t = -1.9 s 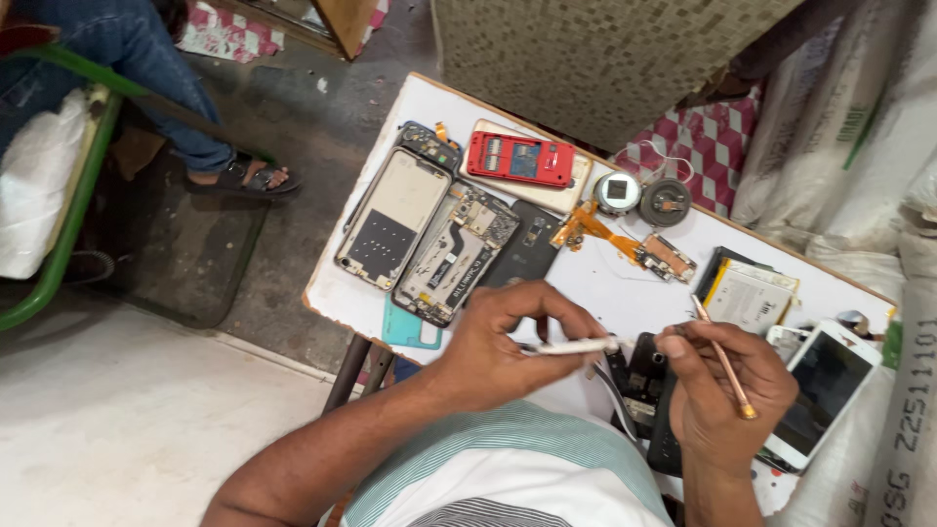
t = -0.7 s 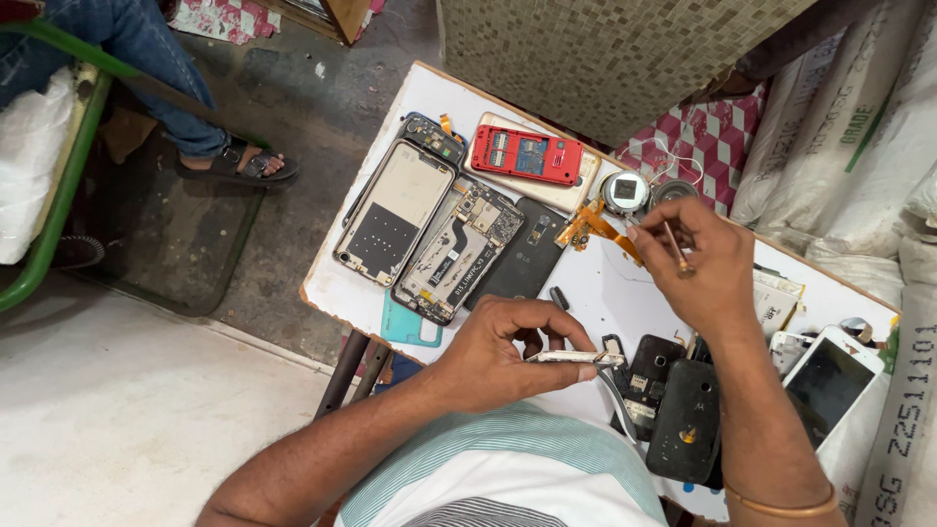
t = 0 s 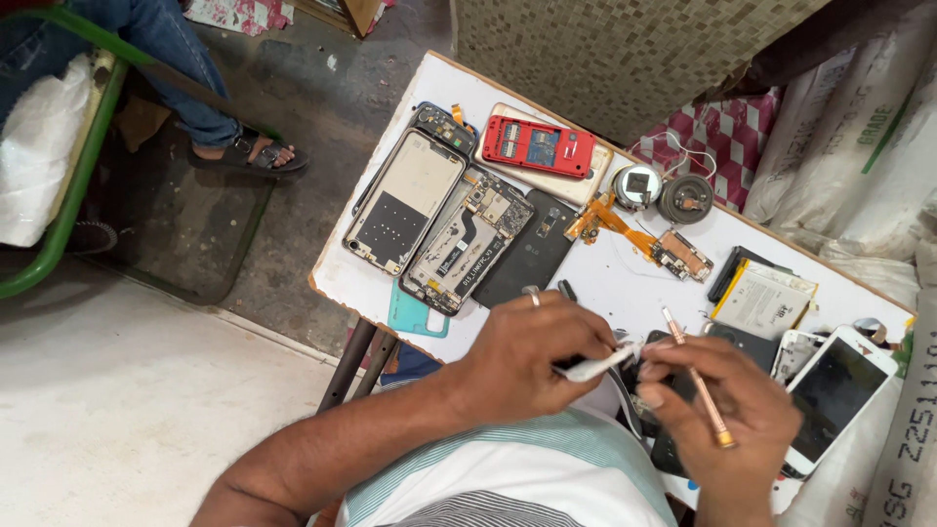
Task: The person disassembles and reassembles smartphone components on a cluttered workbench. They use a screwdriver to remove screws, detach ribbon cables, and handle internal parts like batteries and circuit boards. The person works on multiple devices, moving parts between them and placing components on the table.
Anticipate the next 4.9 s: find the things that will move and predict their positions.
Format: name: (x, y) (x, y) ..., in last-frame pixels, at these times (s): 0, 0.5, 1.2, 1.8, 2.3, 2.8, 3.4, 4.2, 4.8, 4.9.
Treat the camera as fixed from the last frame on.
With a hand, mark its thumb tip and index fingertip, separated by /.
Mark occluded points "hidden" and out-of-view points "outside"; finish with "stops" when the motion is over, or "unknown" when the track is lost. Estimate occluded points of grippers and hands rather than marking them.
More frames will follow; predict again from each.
white phone chassis with exposed metal midframe: (597, 366) (604, 396) (608, 353) (587, 349) (595, 353) (593, 358) (595, 363) (601, 369) stops
copper precision screwdriver: (698, 379) (683, 401) (683, 382) (680, 336) (726, 370) (705, 354) (711, 352) (721, 353) (696, 322) (723, 316)
left hand: (600, 373)/(597, 357) (594, 407)/(584, 402) (612, 380)/(630, 309) (609, 314)/(616, 301) (598, 290)/(620, 311) (610, 288)/(635, 304) (618, 295)/(634, 316) (626, 306)/(623, 329) (640, 316)/(627, 338) (633, 310)/(626, 331)
right hand: (647, 386)/(668, 354) (643, 407)/(665, 393) (637, 372)/(666, 371) (641, 324)/(659, 318) (708, 353)/(685, 332) (681, 338)/(675, 326) (687, 336)/(681, 331) (701, 340)/(692, 338) (680, 324)/(666, 324) (714, 312)/(693, 326)

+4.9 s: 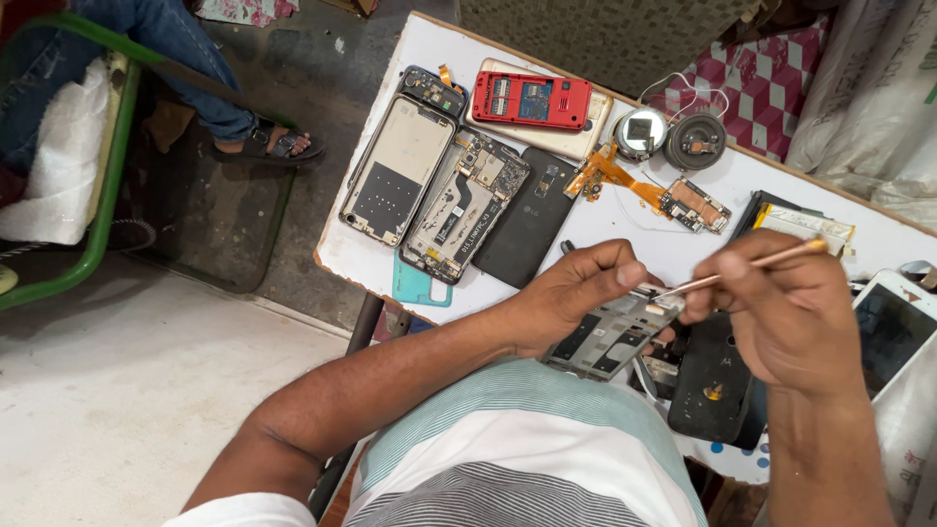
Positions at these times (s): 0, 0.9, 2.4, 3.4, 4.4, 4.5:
white phone chassis with exposed metal midframe: (615, 334) (608, 319) (617, 240) (621, 251) (632, 266) (635, 265)
copper precision screwdriver: (741, 269) (695, 287) (732, 322) (727, 351) (651, 345) (649, 345)
left hand: (638, 267)/(635, 292) (624, 245)/(645, 273) (571, 206)/(651, 223) (581, 215)/(656, 229) (602, 236)/(657, 254) (602, 237)/(655, 255)
right hand: (731, 265)/(709, 282) (656, 277)/(668, 269) (709, 305)/(709, 298) (706, 330)/(702, 324) (616, 336)/(625, 321) (615, 335)/(625, 324)

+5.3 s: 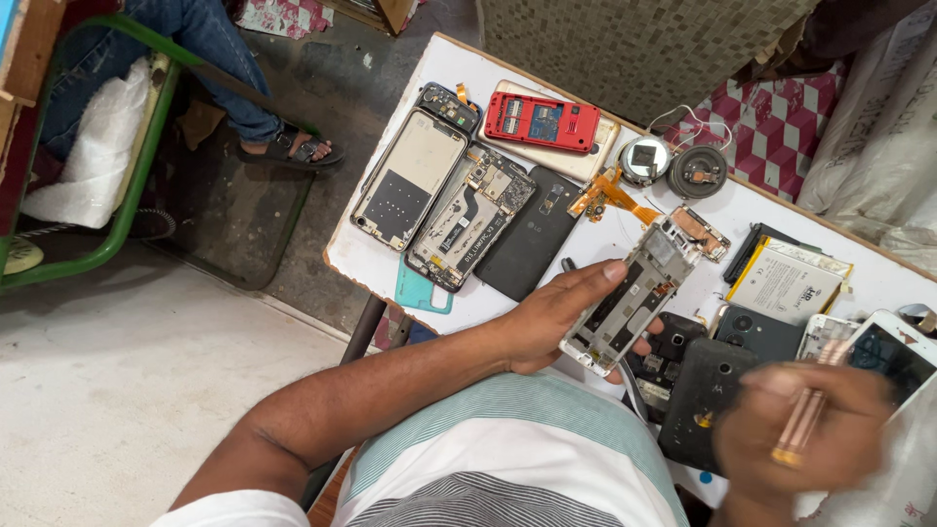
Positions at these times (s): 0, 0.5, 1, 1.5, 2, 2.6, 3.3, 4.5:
white phone chassis with exposed metal midframe: (631, 297) (617, 281) (604, 275) (585, 249) (588, 245) (596, 250) (602, 256) (651, 298)
copper precision screwdriver: (808, 403) (936, 484) outside (916, 404) (884, 412) (879, 384) outside (702, 345)
white smartphone with black screen: (887, 360) (887, 360) (887, 360) outside (935, 396) (883, 378) (864, 372) (864, 372)
left hand: (616, 265)/(659, 287) (598, 263)/(651, 265) (604, 288)/(631, 236) (557, 238)/(611, 230) (560, 233)/(610, 228) (566, 236)/(620, 234) (560, 231)/(632, 244) (608, 270)/(649, 294)
right hand: (769, 378)/(790, 370) outside outside (820, 388)/(926, 382) (796, 404)/(907, 381) (788, 373)/(899, 360) (894, 418)/outside (678, 356)/(683, 340)

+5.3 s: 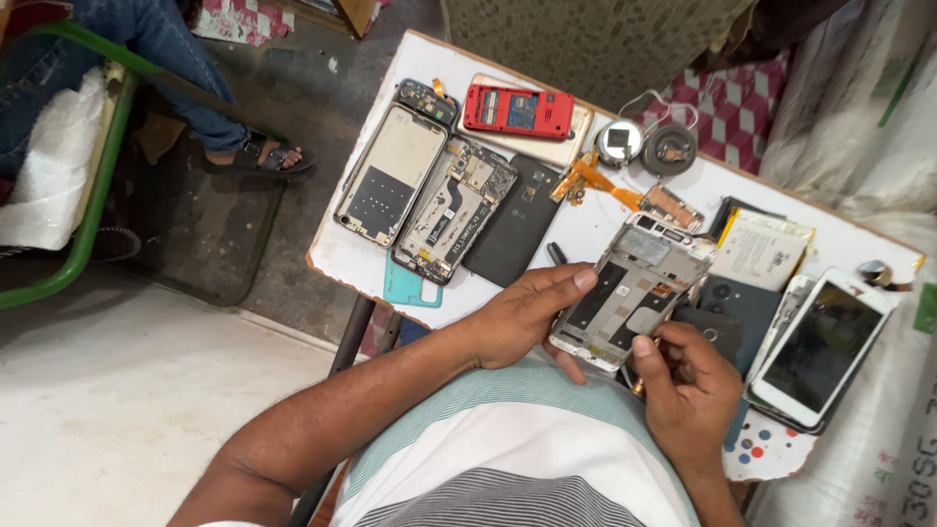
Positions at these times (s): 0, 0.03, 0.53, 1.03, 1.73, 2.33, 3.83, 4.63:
white phone chassis with exposed metal midframe: (632, 291) (632, 290) (629, 289) (625, 285) (621, 286) (626, 290) (652, 302) (657, 306)
copper precision screwdriver: (651, 356) (651, 355) (652, 354) (649, 362) (650, 367) (655, 368) (713, 320) (711, 324)
left hand: (583, 274)/(622, 289) (583, 273)/(621, 289) (583, 271)/(620, 289) (581, 269)/(616, 290) (583, 263)/(612, 278) (590, 267)/(619, 258) (615, 312)/(638, 286) (611, 315)/(637, 289)
right hand: (640, 341)/(643, 331) (640, 342)/(644, 330) (653, 333)/(643, 330) (654, 333)/(641, 323) (643, 342)/(637, 324) (644, 345)/(638, 332) (689, 311)/(700, 301) (700, 317)/(700, 314)

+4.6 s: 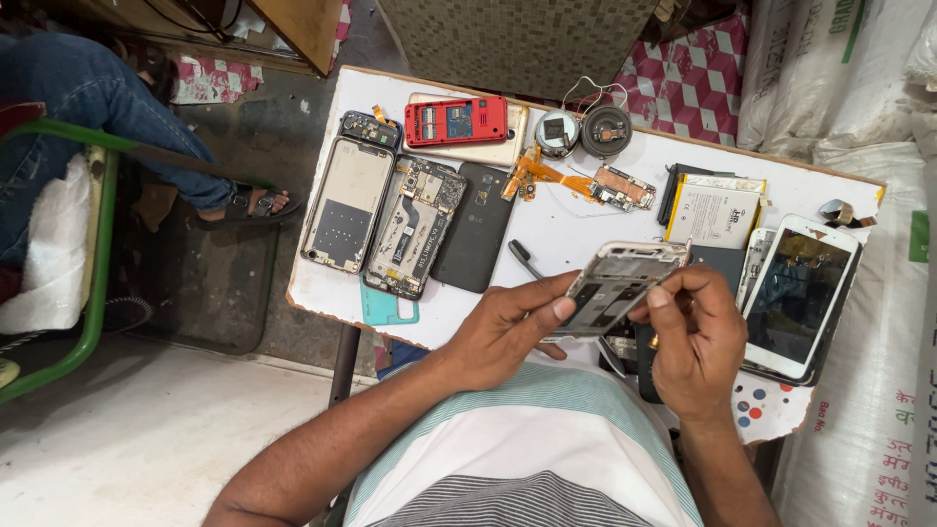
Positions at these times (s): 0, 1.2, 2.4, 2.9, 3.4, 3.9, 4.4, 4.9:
white phone chassis with exposed metal midframe: (615, 288) (577, 276) (585, 278) (592, 280) (597, 285) (595, 287) (599, 288) (588, 300)
copper precision screwdriver: (672, 297) (781, 306) (733, 310) (704, 306) (644, 309) (642, 307) (640, 315) (634, 318)
left hand: (566, 305)/(594, 274) (539, 269)/(564, 252) (540, 274)/(569, 254) (542, 282)/(572, 254) (546, 293)/(575, 260) (546, 294)/(575, 261) (549, 297)/(579, 266) (537, 271)/(557, 262)
right hand: (660, 292)/(661, 289) (800, 311)/(788, 313) (719, 305)/(721, 309) (691, 304)/(689, 297) (626, 312)/(632, 280) (633, 310)/(630, 278) (631, 314)/(625, 286) (618, 330)/(621, 301)

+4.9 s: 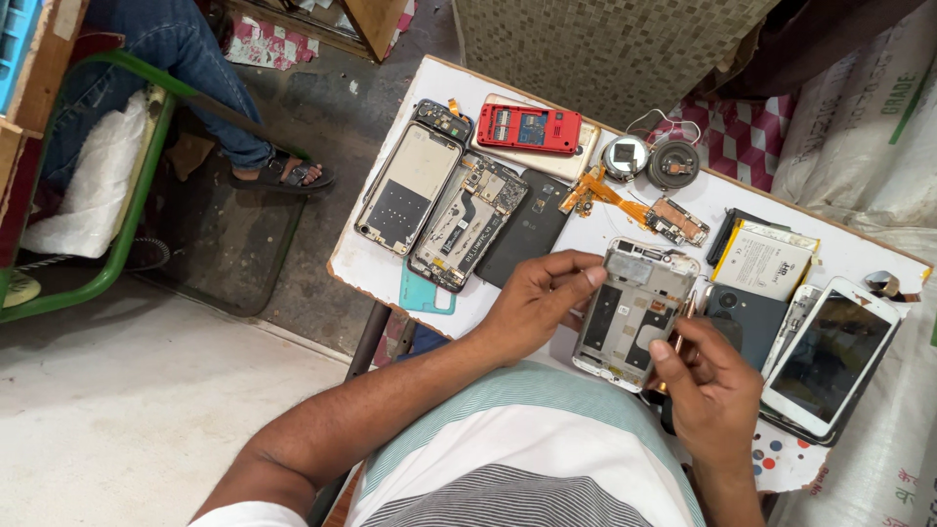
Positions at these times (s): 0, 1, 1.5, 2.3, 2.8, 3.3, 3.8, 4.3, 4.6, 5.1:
white phone chassis with exposed metal midframe: (635, 315) (622, 319) (636, 317) (901, 379) (898, 388) (813, 352) stops
copper precision screwdriver: (678, 340) (673, 335) (677, 351) (896, 454) (890, 456) (921, 382) (741, 338) (690, 347) (682, 336) (655, 337)
black phone chassis with exposed circuit board: (467, 220) (467, 220) (467, 220) (467, 220) (467, 220) (467, 220) (470, 207) (491, 207) (504, 211) (570, 269)
left hand: (595, 278)/(611, 273) (584, 265)/(595, 266) (572, 255)/(592, 259) (799, 243)/(795, 231) (800, 248)/(791, 235) (406, 163)/(401, 157) (476, 260)/(435, 192) (503, 264)/(460, 204) (508, 272)/(481, 211) (565, 327)/(540, 221)
right hand: (661, 349)/(666, 322) (642, 355)/(653, 331) (665, 349)/(666, 319) (907, 426)/(914, 401) (909, 423)/(918, 406) (859, 371)/(873, 372) (677, 347)/(687, 340) (649, 368)/(657, 359) (637, 357)/(642, 347) (633, 346)/(636, 321)

